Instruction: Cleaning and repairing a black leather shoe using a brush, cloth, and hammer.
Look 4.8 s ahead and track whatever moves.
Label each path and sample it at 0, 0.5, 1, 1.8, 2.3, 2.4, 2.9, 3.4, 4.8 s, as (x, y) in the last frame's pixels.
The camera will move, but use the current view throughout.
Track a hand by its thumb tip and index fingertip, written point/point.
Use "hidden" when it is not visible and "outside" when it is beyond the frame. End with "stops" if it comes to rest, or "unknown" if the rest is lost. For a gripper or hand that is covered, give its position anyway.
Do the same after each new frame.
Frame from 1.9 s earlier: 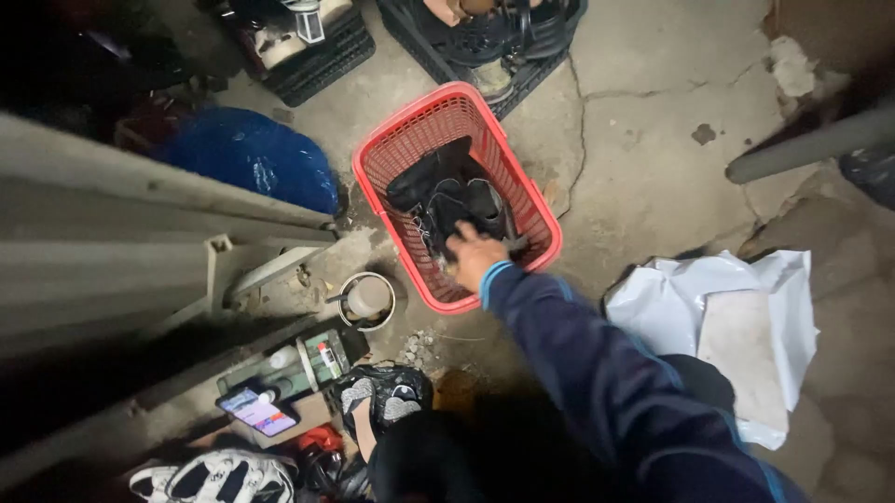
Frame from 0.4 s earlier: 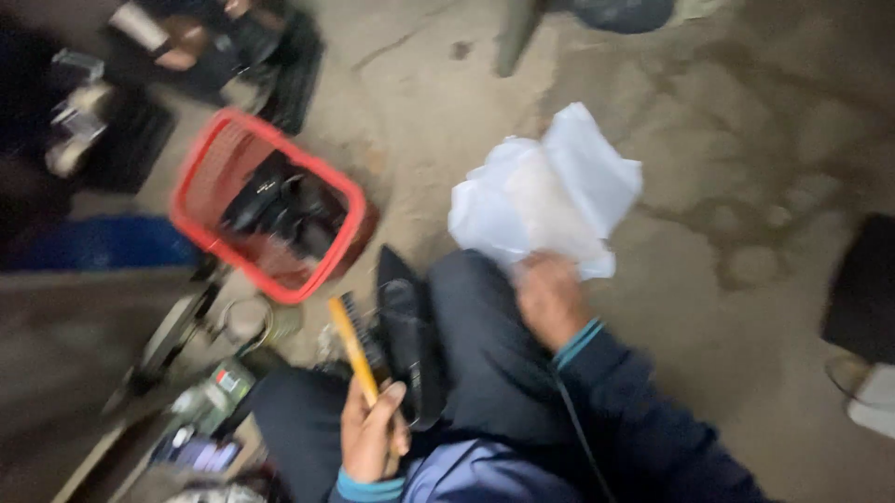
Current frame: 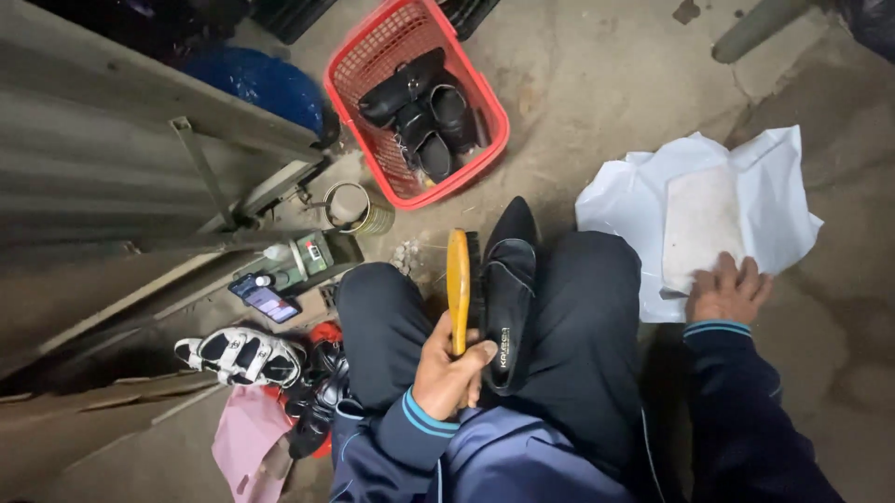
black pointed leather shoe with strap: (509, 293) (498, 283) (454, 281) (605, 314) (604, 328) (594, 326) (612, 303) (688, 317) (624, 300)
yellow wooden shoe brush: (461, 291) (446, 287) (401, 293) (513, 292) (500, 260) (494, 255) (639, 394) (704, 420) (657, 384)
white towel cloth: (702, 226) (751, 233) (565, 298) (549, 335) stops
left hand: (493, 343)/(472, 338) (477, 341)/(464, 330) (443, 346)/(424, 338) (507, 344)/(497, 300) (481, 302)/(474, 263) (486, 305)/(474, 264) (467, 362)/(480, 347) (333, 328)/(300, 327) (585, 404)/(582, 348)
right hand: (696, 280)/(699, 277) (783, 244)/(789, 235) (550, 359)/(548, 350) (640, 387)/(644, 324) (655, 391)/(642, 333) (644, 383)/(645, 326) (652, 365)/(658, 341) (734, 392)/(728, 380) (667, 379)/(661, 360)

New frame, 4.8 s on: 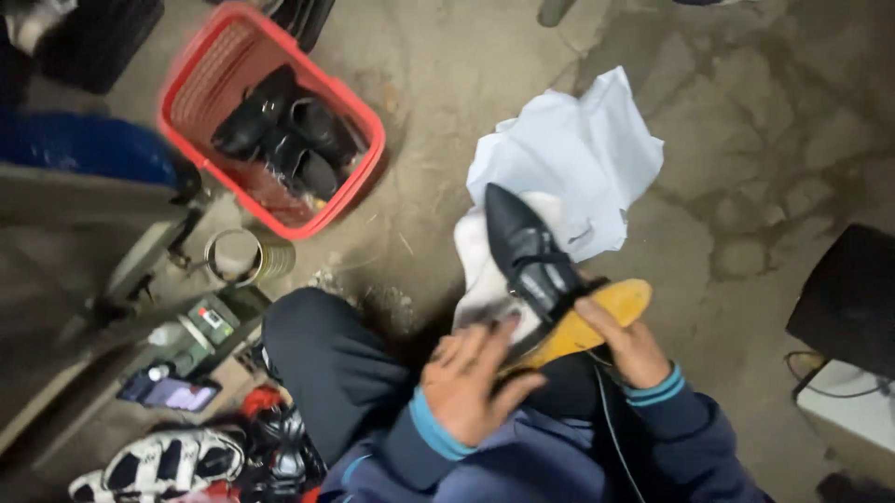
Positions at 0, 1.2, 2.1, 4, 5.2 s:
black pointed leather shoe with strap: (534, 261) (566, 253) (570, 238) (568, 237) (577, 252)
yellow wooden shoe brush: (585, 326) (502, 242) (454, 300) (299, 400) hidden
wooden-handled hammer: hidden hidden hidden (346, 464) (517, 279)
left hand: (530, 370)/(511, 319) (476, 291)/(469, 254) (435, 344)/(409, 304) (344, 454)/(347, 463) (517, 310)/(511, 298)
right hand: (591, 318)/(581, 304) (619, 274)/(589, 250) (625, 281)/(621, 235) (586, 305)/(620, 252) (589, 305)/(626, 252)

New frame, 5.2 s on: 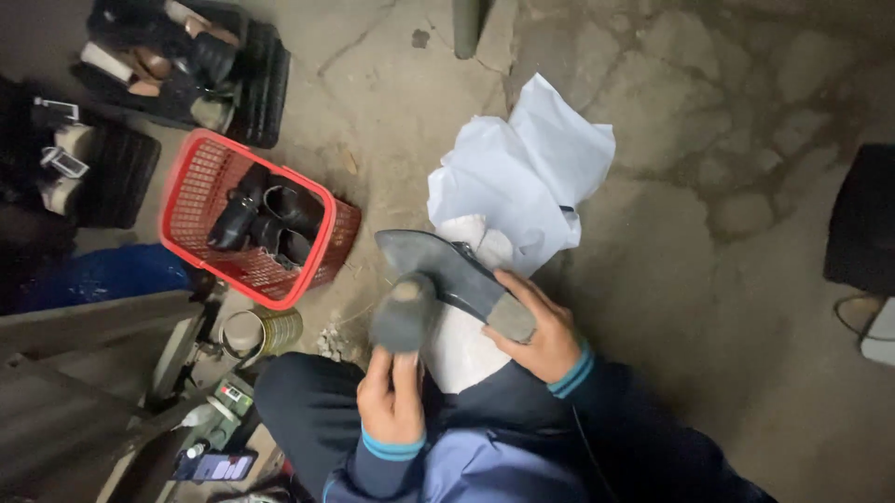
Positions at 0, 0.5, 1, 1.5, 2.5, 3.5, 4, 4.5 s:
black pointed leather shoe with strap: (459, 279) (484, 303) (487, 304) (464, 303) (409, 288) (406, 281) (399, 272) (408, 263)
wooden-handled hammer: (404, 319) (381, 317) (357, 280) (372, 270) (408, 289) (446, 335) (441, 343) (415, 319)
left hand: (406, 347)/(405, 337) (381, 343)/(395, 328) (357, 310)/(378, 306) (368, 302)/(386, 296) (405, 327)/(398, 308) (423, 357)/(419, 321) (420, 377)/(415, 344) (406, 353)/(403, 326)
right hand: (487, 324)/(499, 270) (517, 348)/(524, 291) (529, 356)/(534, 295) (504, 345)/(501, 280) (455, 321)/(450, 267) (461, 285)/(451, 260) (450, 301)/(443, 259) (452, 301)/(450, 251)

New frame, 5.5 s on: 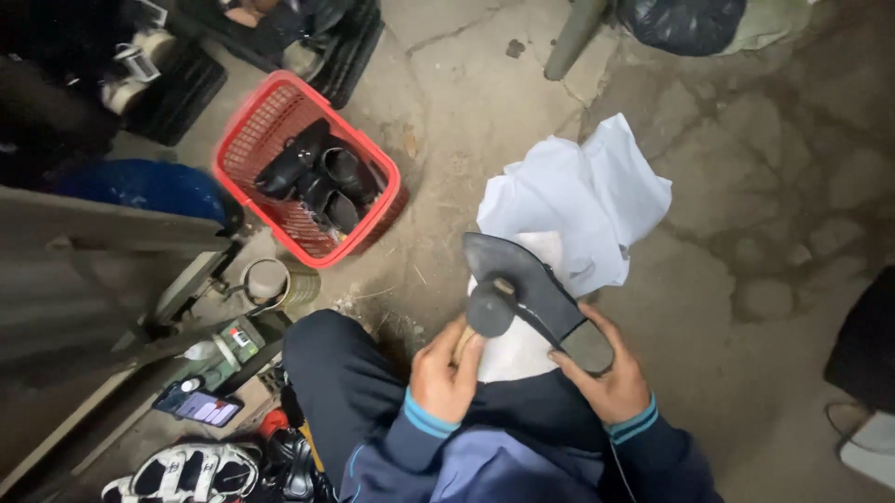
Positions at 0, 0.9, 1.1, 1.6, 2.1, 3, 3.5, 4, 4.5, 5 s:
black pointed leather shoe with strap: (538, 293) (568, 320) (563, 317) (543, 305) (519, 294) (500, 287) (682, 259) (729, 268) (481, 260) (489, 264)
wooden-handled hammer: (489, 310) (442, 262) (456, 265) (468, 255) (483, 261) (516, 296) (525, 340) (618, 452) (453, 317) (516, 334)
left hand: (475, 335)/(468, 343) (446, 292)/(456, 315) (444, 289)/(455, 304) (464, 281)/(462, 272) (472, 287)/(469, 284) (510, 322)/(496, 297) (510, 370)/(504, 324) (584, 465)/(592, 433) (454, 351)/(449, 380) (498, 361)/(502, 335)
right hand: (558, 350)/(584, 302) (601, 380)/(623, 319) (594, 376)/(615, 316) (572, 353)/(592, 292) (548, 335)/(564, 278) (541, 343)/(558, 285) (694, 324)/(671, 321) (733, 346)/(752, 311) (501, 320)/(524, 259) (522, 306)/(536, 262)

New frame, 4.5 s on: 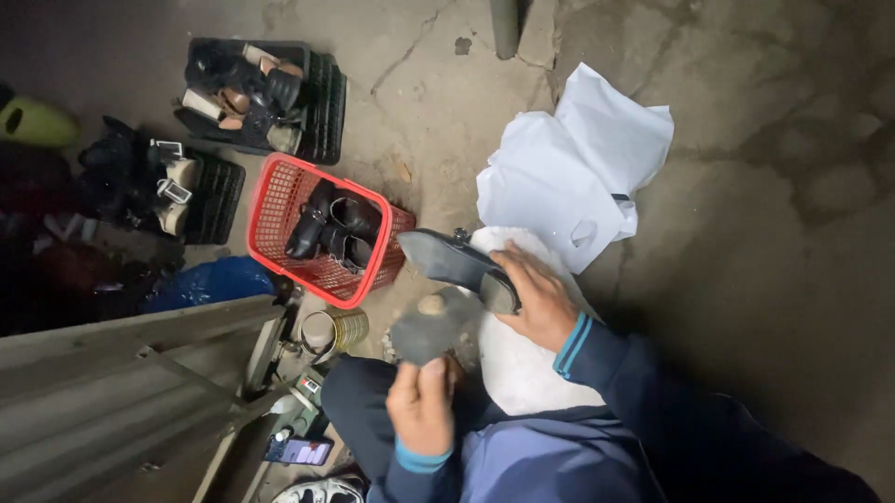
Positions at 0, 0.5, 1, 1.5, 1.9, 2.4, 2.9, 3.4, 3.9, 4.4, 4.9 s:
black pointed leather shoe with strap: (459, 267) (461, 269) (458, 268) (507, 273) (510, 273) (502, 276) (496, 265) (515, 260) (485, 246) (491, 248) (478, 255)
yellow wooden shoe brush: hidden hidden hidden hidden hidden (383, 442) (383, 442) (383, 442) (376, 435) (377, 423) (308, 330)
wooden-handled hammer: (432, 328) (482, 329) (466, 328) (481, 299) (433, 294) (439, 312) (352, 381) (404, 376) hidden hidden hidden
left hand: (440, 359)/(443, 386) (468, 359)/(472, 333) (458, 354)/(461, 372) (471, 336)/(466, 311) (435, 326)/(437, 306) (429, 342)/(425, 319) (356, 398)/(355, 394) (410, 397)/(410, 392) (388, 422)/(367, 420) (388, 430)/(371, 443) (335, 351)/(297, 333)
right hand: (499, 315)/(495, 254) (506, 298)/(502, 254) (503, 302)/(500, 249) (537, 326)/(553, 266) (544, 331)/(553, 271) (535, 324)/(543, 265) (540, 355)/(533, 294) (558, 327)/(570, 303) (519, 310)/(533, 284) (524, 304)/(537, 278) (538, 239)/(516, 266)

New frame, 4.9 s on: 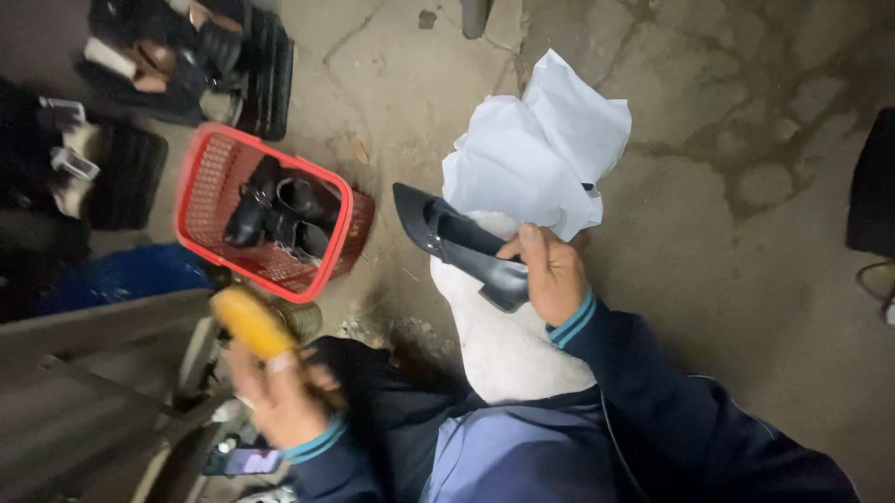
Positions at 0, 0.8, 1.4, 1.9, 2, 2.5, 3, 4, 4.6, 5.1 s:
black pointed leather shoe with strap: (461, 246) (458, 251) (510, 280) (504, 275) (504, 284) (513, 291) (509, 306) (496, 279) (485, 302) (476, 300)
yellow wooden shoe brush: (263, 333) (486, 297) (431, 281) (418, 282) (426, 291) (434, 291) (463, 299) (479, 346) (470, 338) (457, 312)
left hand: (297, 356)/(249, 337) (468, 325)/(446, 288) (443, 311)/(424, 272) (422, 308)/(403, 272) (434, 315)/(415, 277) (432, 315)/(415, 276) (450, 320)/(440, 278) (477, 378)/(468, 332) (462, 329)/(469, 303) (460, 335)/(468, 312)
right hand: (527, 231)/(500, 258) (525, 241)/(521, 270) (547, 271)/(597, 305) (545, 294)/(574, 317) (545, 299)/(563, 315) (553, 343)/(571, 271) (564, 340)/(550, 296) (544, 338)/(542, 298) (531, 357)/(508, 338) (543, 358)/(499, 330)

